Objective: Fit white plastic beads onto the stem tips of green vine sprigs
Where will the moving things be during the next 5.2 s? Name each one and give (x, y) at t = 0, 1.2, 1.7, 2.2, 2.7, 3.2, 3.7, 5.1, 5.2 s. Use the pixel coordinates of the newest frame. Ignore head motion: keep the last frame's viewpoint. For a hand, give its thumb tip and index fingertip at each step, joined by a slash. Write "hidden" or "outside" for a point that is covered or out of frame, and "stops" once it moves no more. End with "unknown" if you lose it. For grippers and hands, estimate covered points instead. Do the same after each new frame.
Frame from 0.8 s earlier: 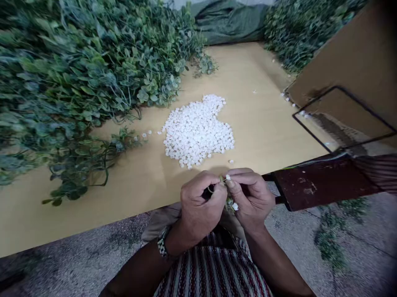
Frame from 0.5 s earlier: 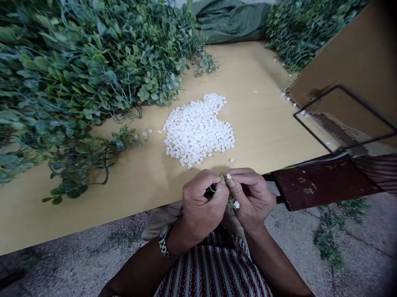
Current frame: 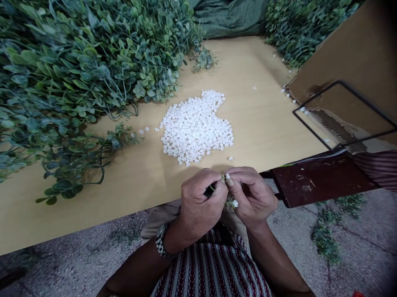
green vine sprig: (228, 196) (220, 214) hidden hidden hidden hidden hidden hidden hidden
green vine sprig: hidden hidden hidden hidden (111, 118) (139, 158) (174, 165) (207, 132) (202, 129)
green vine sprig: hidden hidden hidden hidden (64, 144) (65, 161) (104, 159) (90, 167) (105, 146)
white plastic bead: (227, 176) (229, 195) hidden hidden hidden hidden hidden hidden hidden
left hand: (218, 181)/(226, 191) (227, 200)/(236, 207) unknown
right hand: (228, 179)/(226, 180) (255, 177)/(250, 175) (240, 184)/(234, 179) (105, 180)/(98, 187) (90, 137)/(105, 144) (131, 168)/(142, 175) (174, 173)/(172, 173) (219, 136)/(209, 132) (217, 136)/(209, 130)

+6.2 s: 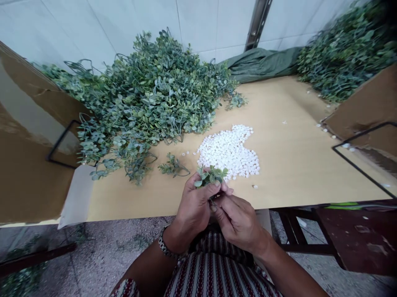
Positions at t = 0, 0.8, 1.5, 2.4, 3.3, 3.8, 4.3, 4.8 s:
green vine sprig: (211, 177) (228, 188) (217, 185) (226, 181) (233, 193) (236, 198) stops
left hand: (225, 182)/(214, 179) (246, 192)/(241, 191) (236, 186)/(227, 190) (241, 183)/(235, 189) (242, 190)/(246, 191) (242, 193)/(249, 194) stops
right hand: (219, 205)/(216, 217) (245, 188)/(241, 187) (276, 186)/(268, 185) (260, 183)/(257, 185) (254, 187)/(252, 191) (253, 189)/(251, 191) (252, 190)/(251, 192) (250, 192)/(248, 192)

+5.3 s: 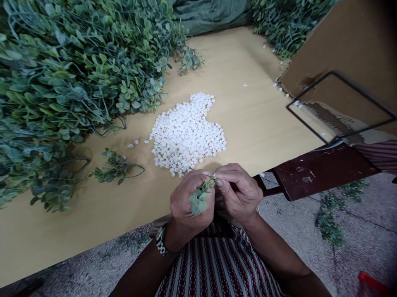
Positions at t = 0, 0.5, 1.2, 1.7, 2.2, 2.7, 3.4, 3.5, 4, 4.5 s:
green vine sprig: (202, 194) (203, 181) (199, 184) (198, 186) (205, 185) (203, 184) (202, 184) (203, 183) (204, 184) (209, 186)
white plastic bead: (215, 176) (222, 176) (225, 192) (224, 202) (228, 192) hidden hidden hidden hidden hidden
white plastic bead: hidden hidden hidden hidden (219, 173) (216, 174) (214, 173) (214, 173) (213, 174) (219, 183)
left hand: (212, 183)/(214, 185) (215, 184)/(212, 174) (204, 173)/(201, 178) (204, 173)/(204, 176) (210, 178)/(211, 181) (207, 179)/(209, 180) stops
right hand: (216, 179)/(211, 178) (224, 175)/(222, 178) (233, 167)/(229, 168) (219, 155)/(216, 161) (220, 172)/(220, 176) (218, 173)/(218, 177) (216, 176)/(214, 177) (216, 176)/(214, 177) (215, 177)/(211, 177) (222, 179)/(220, 185)

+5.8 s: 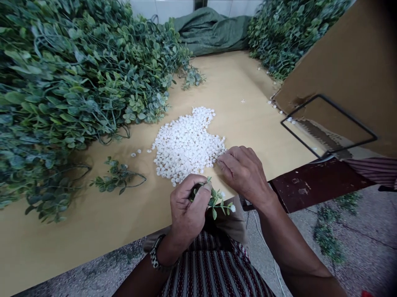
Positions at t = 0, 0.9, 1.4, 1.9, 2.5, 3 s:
green vine sprig: (214, 198) (215, 211) (218, 212) (225, 211) stops
white plastic bead: (233, 208) (230, 229) (233, 225) (235, 228) (235, 224) (235, 223)
white plastic bead: (222, 195) (224, 207) (225, 205) hidden hidden hidden
left hand: (206, 184)/(210, 191) (211, 192)/(216, 202) (211, 192)/(218, 205) (213, 196)/(223, 203) (215, 195)/(226, 201) (216, 194)/(226, 204)
right hand: (225, 159)/(220, 165) (219, 183)/(220, 187) (221, 185)/(220, 189) (223, 189)/(221, 191) stops

